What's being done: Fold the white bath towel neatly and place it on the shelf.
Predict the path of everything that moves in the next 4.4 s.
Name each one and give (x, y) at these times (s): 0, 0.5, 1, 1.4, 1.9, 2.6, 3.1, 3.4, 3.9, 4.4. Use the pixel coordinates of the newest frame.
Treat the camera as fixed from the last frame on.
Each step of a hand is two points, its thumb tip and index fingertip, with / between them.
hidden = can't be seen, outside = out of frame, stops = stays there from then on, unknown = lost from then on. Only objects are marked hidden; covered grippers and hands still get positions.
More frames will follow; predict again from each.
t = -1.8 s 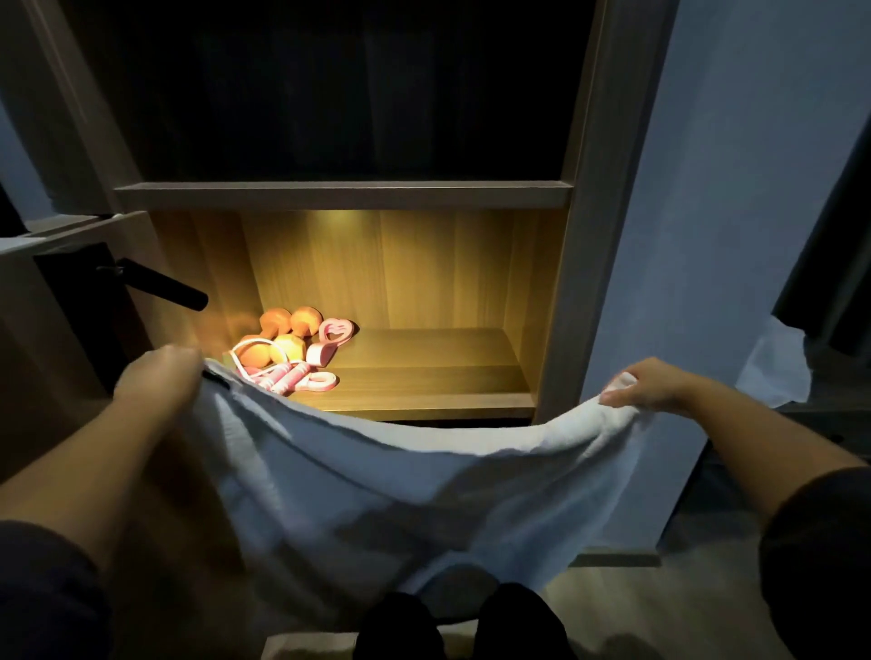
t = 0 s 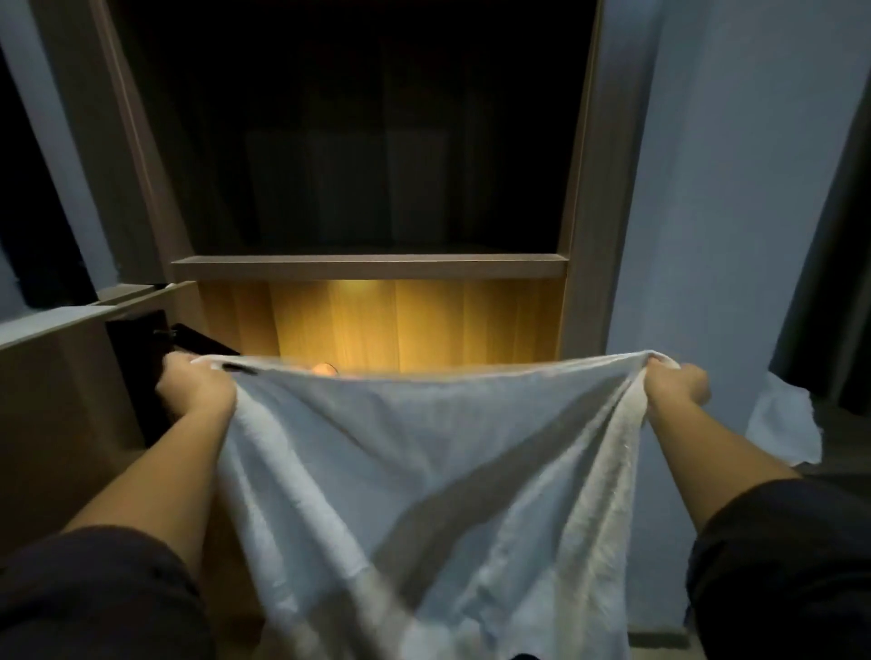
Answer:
white bath towel: (433, 504) (424, 493) (424, 505) (434, 518) (439, 523) (443, 428) (470, 394) (482, 405) (488, 424) (448, 434)
left hand: (211, 362)/(206, 363) (189, 371)/(181, 373) (292, 345)/(293, 354) (411, 365)/(405, 368) (400, 392)/(425, 383) (391, 395)/(392, 380) (388, 360)/(401, 356) (418, 412)/(438, 352) (393, 419)/(401, 420) (345, 334)/(340, 343)
right hand: (644, 362)/(652, 372) (654, 357)/(662, 372) (533, 353)/(542, 358) (430, 377)/(433, 379) (427, 384)/(428, 387) (452, 289)/(451, 284) (504, 243)/(495, 241) (512, 255)/(503, 255) (526, 280)/(520, 279) (527, 307)/(527, 305)

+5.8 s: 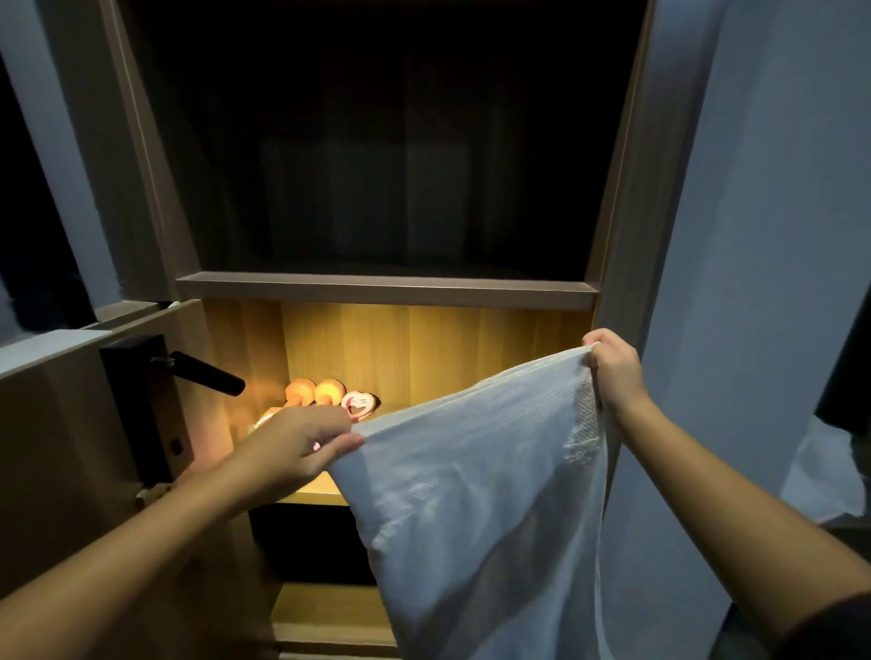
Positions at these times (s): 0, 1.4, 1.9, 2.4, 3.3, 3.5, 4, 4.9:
white bath towel: (483, 510) outside outside outside outside outside outside (452, 423)
left hand: (363, 434)/(338, 450) outside outside outside outside outside outside (318, 151)/(303, 183)
right hand: (586, 348)/(578, 355) outside outside outside outside outside outside (632, 167)/(623, 205)

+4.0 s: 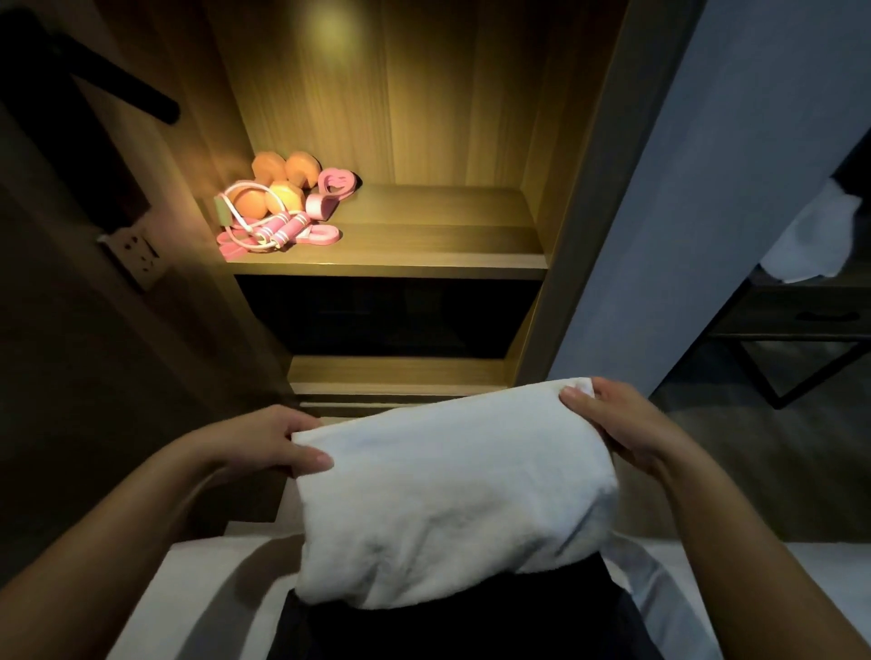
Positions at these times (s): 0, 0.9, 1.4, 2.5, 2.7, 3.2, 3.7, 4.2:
white bath towel: (456, 493) (434, 106) (440, 56) (445, 416) (450, 479) (458, 504) (452, 503) (447, 531)
left hand: (331, 462)/(335, 453) outside outside (75, 38)/(143, 145) (301, 294)/(306, 310) (365, 408)/(350, 426) (374, 406)/(367, 426) (348, 458)/(344, 471)
right hand: (561, 386)/(556, 392) outside outside (819, 21)/(745, 136) (603, 295)/(599, 319) (542, 397)/(544, 415) (513, 396)/(519, 410) (559, 443)/(555, 456)

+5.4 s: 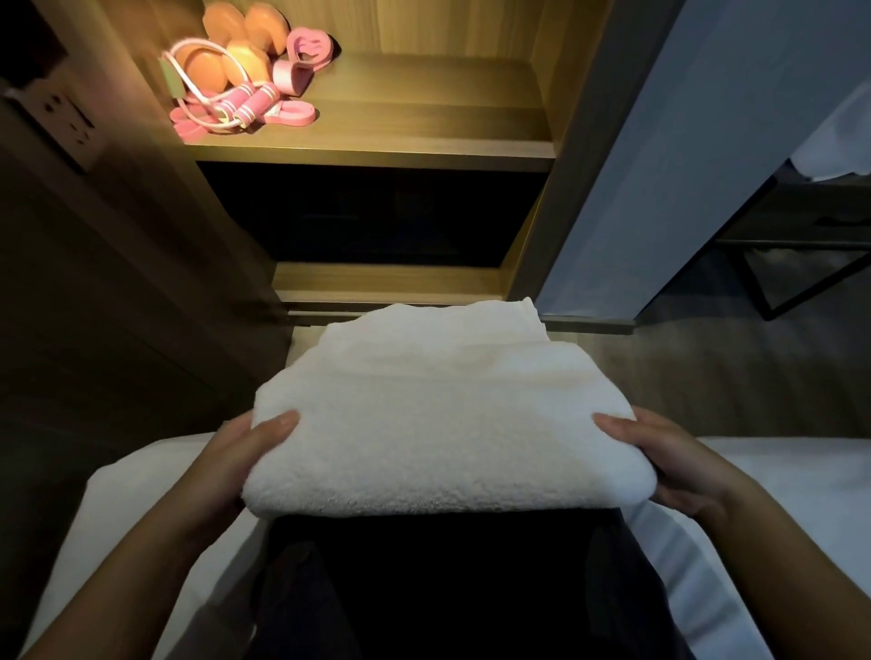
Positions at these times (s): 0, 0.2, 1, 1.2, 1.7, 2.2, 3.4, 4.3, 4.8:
white bath towel: (442, 419) (443, 422) (433, 450) (423, 446) (408, 443) (420, 434) (445, 433) (447, 426) (443, 417)
left hand: (307, 419)/(319, 403) (313, 485)/(311, 398) (295, 452)/(296, 444) (326, 481)/(294, 439) (299, 493)/(296, 467) (268, 504)/(285, 506) (407, 311)/(379, 330) (358, 323)/(345, 351) (426, 359)/(414, 324)
right hand: (589, 421)/(560, 408) (591, 441)/(562, 426) (391, 369)/(360, 337) (319, 395)/(285, 398) (315, 350)/(307, 361) (330, 356)/(328, 343) (466, 308)/(495, 337) (514, 325)/(532, 335) (458, 350)/(474, 317)

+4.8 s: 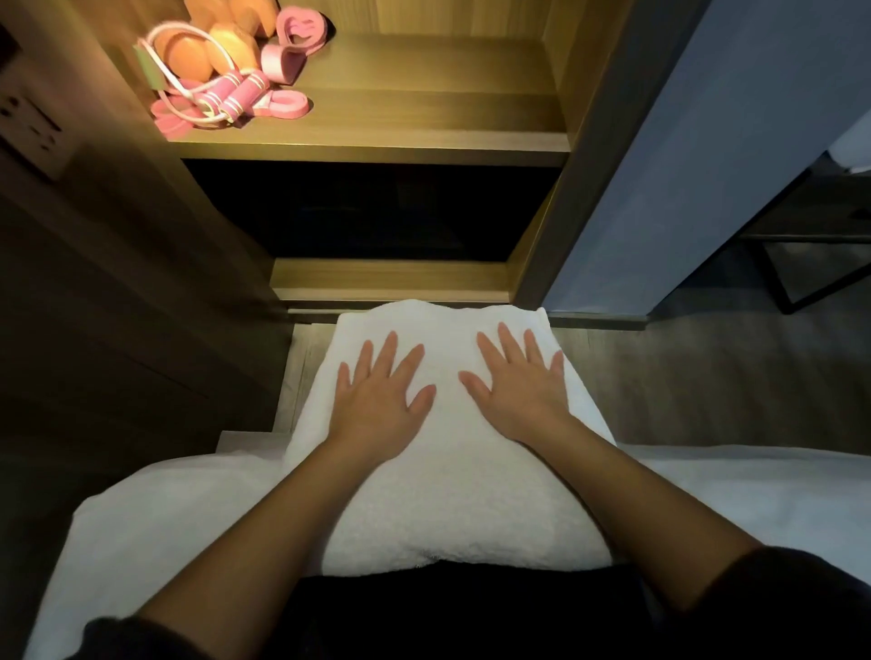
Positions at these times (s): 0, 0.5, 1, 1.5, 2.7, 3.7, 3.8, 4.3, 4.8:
white bath towel: (449, 442) (453, 442) (454, 441) (454, 440) (431, 433) (438, 438) (439, 437) (434, 451) (443, 435)
left hand: (430, 381)/(418, 340) (502, 406)/(499, 357) (511, 406)/(502, 355) (519, 409)/(510, 354) (295, 523)/(289, 448) (329, 462)/(334, 438) (322, 484)/(341, 449) (418, 560)/(420, 465) (349, 523)/(374, 470)
right hand: (466, 369)/(482, 330) (561, 375)/(566, 362) (560, 364)/(571, 361) (553, 382)/(552, 393) (345, 410)/(326, 380) (362, 408)/(345, 383) (364, 407)/(346, 384) (421, 556)/(407, 456) (547, 497)/(523, 466)

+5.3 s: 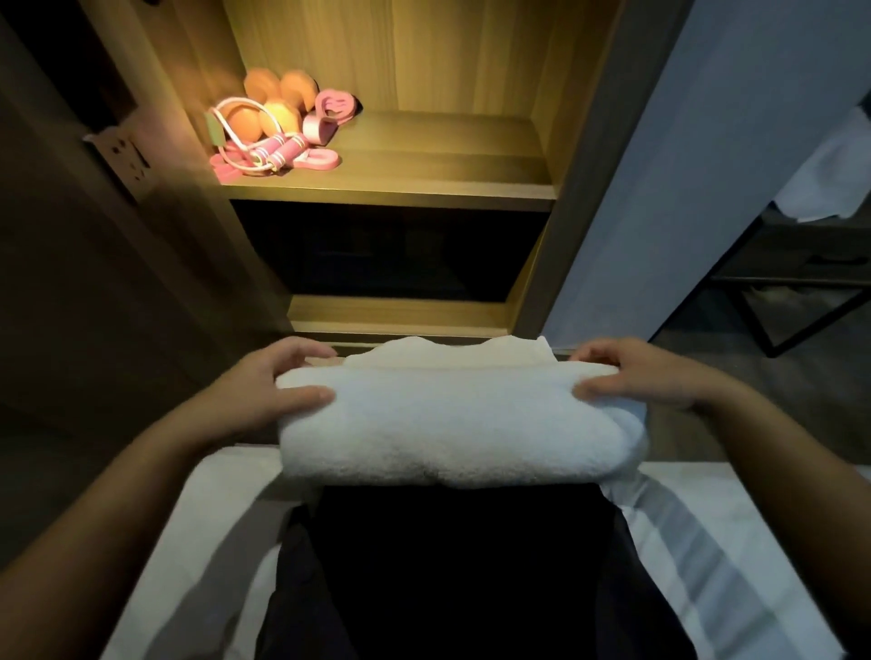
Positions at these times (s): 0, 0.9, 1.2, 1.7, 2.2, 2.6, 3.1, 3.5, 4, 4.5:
white bath towel: (460, 415) (452, 461) (451, 475) (448, 394) (445, 365) (443, 396) (442, 354) (460, 387) (463, 397) (459, 398)
left hand: (342, 391)/(341, 352) (312, 532)/(328, 460) (330, 496)/(359, 447) (306, 374)/(297, 368) (309, 336)/(312, 344) (313, 361)/(291, 349) (366, 389)/(369, 327) (387, 460)/(394, 396) (448, 376)/(443, 342) (365, 352)/(353, 382)
right hand: (569, 389)/(563, 377) (597, 530)/(575, 446) (577, 518)/(548, 451) (592, 391)/(582, 375) (583, 332)/(573, 327) (565, 366)/(573, 348) (508, 388)/(497, 322) (530, 437)/(524, 390) (467, 375)/(471, 345) (545, 363)/(539, 406)

